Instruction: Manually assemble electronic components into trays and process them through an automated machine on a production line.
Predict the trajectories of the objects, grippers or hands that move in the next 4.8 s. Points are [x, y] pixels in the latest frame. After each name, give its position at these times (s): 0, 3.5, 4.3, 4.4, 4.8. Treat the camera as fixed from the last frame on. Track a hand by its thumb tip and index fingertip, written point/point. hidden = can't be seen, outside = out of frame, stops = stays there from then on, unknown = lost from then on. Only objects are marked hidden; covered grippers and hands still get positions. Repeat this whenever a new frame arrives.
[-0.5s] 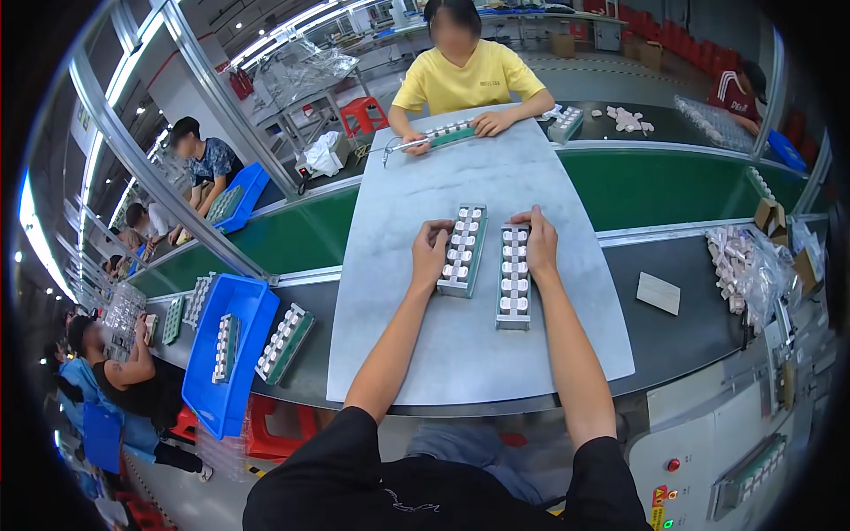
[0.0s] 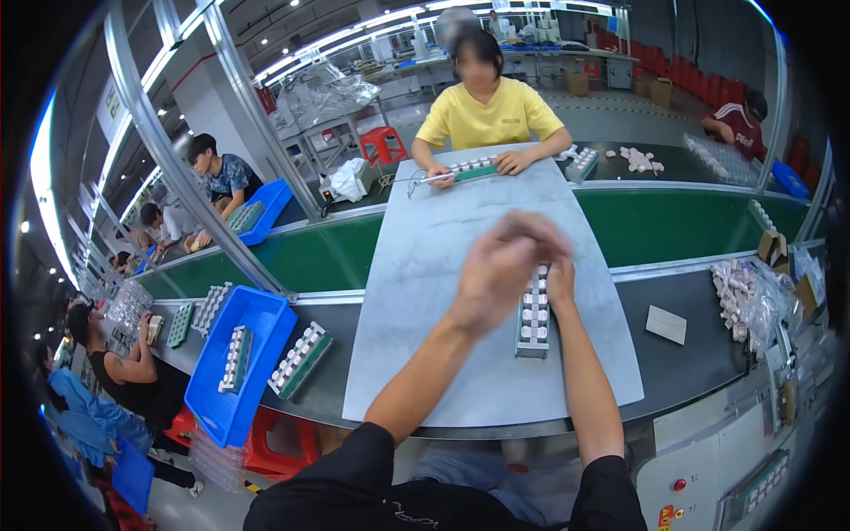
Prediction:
green metal tray of white components: [534, 311] [537, 305] [515, 301] [521, 303] [533, 309]
right hand: [557, 244]/[537, 254] [555, 242]/[535, 256] [542, 237]/[523, 252] [547, 237]/[529, 251] [634, 301]/[634, 299]

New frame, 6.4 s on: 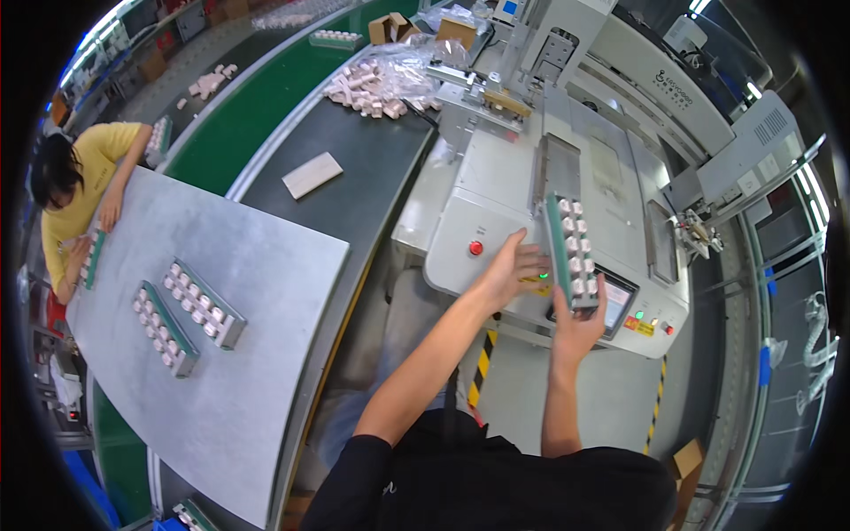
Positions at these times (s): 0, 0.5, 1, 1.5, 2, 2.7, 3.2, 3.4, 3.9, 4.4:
green metal tray of white components: [203, 304] [203, 304] [203, 304] [203, 304] [203, 291] [417, 267] [576, 193] [578, 185] [560, 168] [549, 158]
green metal tray of white components: [572, 252] [458, 280] [307, 296] [115, 434] [114, 424] [113, 425] [113, 469] stops
left hand: [521, 232]/[543, 244] [411, 242]/[467, 247] [263, 287]/[311, 264] [121, 407]/[126, 409] [115, 405]/[118, 417] [100, 411]/[102, 432] [96, 337]/[94, 334] [124, 323]/[131, 317] [110, 329]/[111, 326] [110, 319]/[114, 311]
right hand: [561, 290]/[603, 275] [446, 366]/[509, 305] [375, 358]/[387, 286] [231, 332]/[221, 269] [234, 318]/[227, 266] [454, 310]/[468, 262] [567, 218]/[611, 205] [565, 214]/[622, 197] [566, 223]/[609, 187] [581, 228]/[609, 203]

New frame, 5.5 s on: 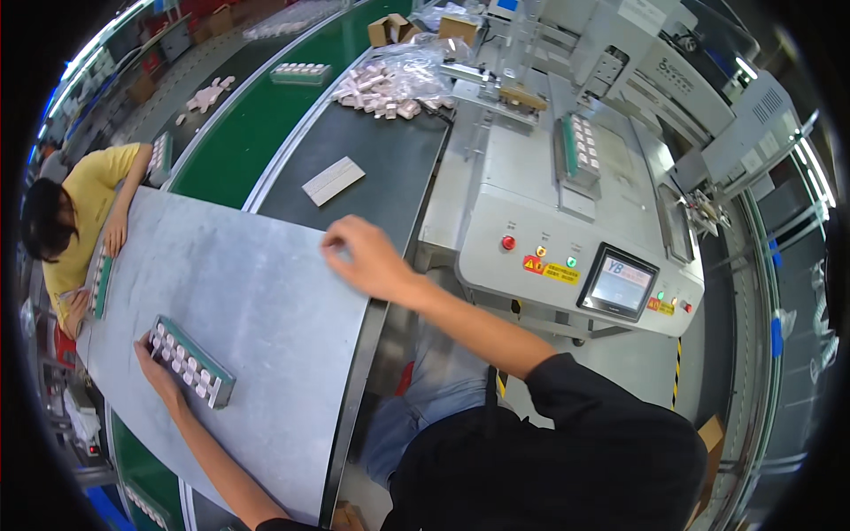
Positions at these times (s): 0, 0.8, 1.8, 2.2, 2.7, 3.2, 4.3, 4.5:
green metal tray of white components: [190, 361] [191, 365] [196, 372] [197, 373] [197, 372] [198, 369] [200, 371] [203, 374]
left hand: [137, 342]/[153, 328] [145, 343]/[163, 335] [139, 339]/[167, 339] [139, 340]/[167, 341] [144, 329]/[168, 326] [150, 320]/[170, 316] [145, 327]/[165, 331] [145, 324]/[168, 327]
right hand: [333, 251]/[335, 247] [314, 265]/[316, 262] [313, 257]/[315, 255] [312, 256]/[314, 255] [319, 246]/[322, 241] [320, 238]/[324, 233] [301, 253]/[313, 241] [316, 241]/[324, 229]

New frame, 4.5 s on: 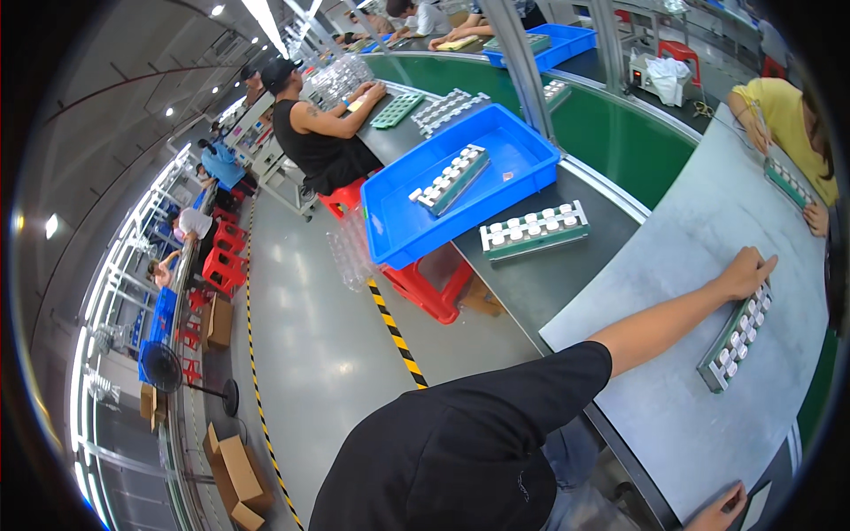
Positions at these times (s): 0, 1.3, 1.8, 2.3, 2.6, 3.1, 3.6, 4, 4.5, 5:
green metal tray of white components: [737, 336] [727, 328] [732, 338] [734, 340] [736, 344] [739, 346] [740, 351] [739, 345] [736, 341] [710, 333]
green metal tray of white components: hidden hidden hidden hidden [821, 328] [820, 300] [797, 167] stops
green metal tray of white components: [789, 185] [789, 185] [789, 185] [789, 185] [789, 185] [789, 185] [759, 213] [785, 318] [757, 364] [732, 363]
left hand: [780, 265]/[767, 286] [775, 248]/[762, 281] [776, 253]/[762, 293] [776, 256]/[764, 296] [777, 256]/[766, 297] [777, 258]/[766, 298] [783, 279]/[777, 300] [781, 275]/[777, 295] [784, 281]/[779, 303] [761, 258]/[756, 292]

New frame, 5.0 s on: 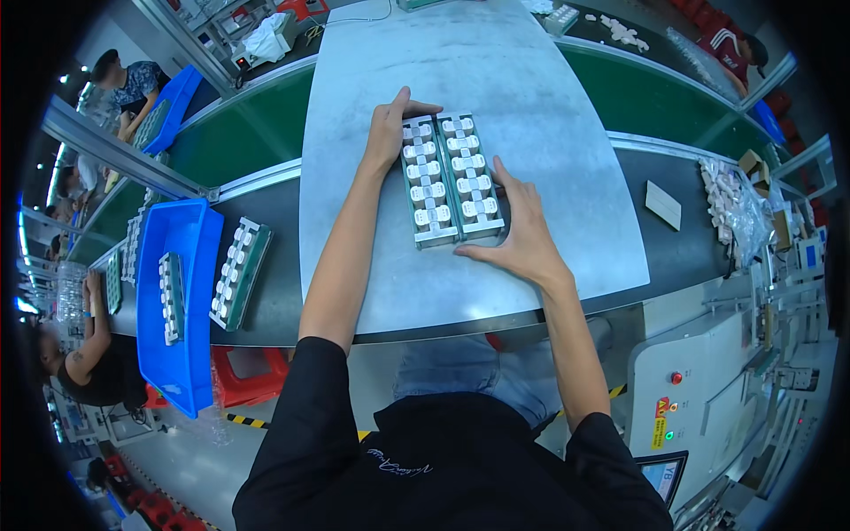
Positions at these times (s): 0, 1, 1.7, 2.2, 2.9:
green metal tray of white components: [428, 182] [400, 182] [396, 183] [391, 181] [388, 173]
green metal tray of white components: [470, 175] [453, 179] stops
flat white rectangular card: [663, 204] [663, 204] [661, 200] [658, 202] [660, 185]
left hand: [408, 90]/[437, 113] [389, 89]/[421, 113] [384, 89]/[418, 113] [378, 93]/[409, 115] [381, 89]/[411, 109]
right hand: [463, 250]/[499, 162] [557, 220]/[581, 190] [646, 202]/[657, 204] [626, 185]/[638, 203] [625, 178]/[645, 178]

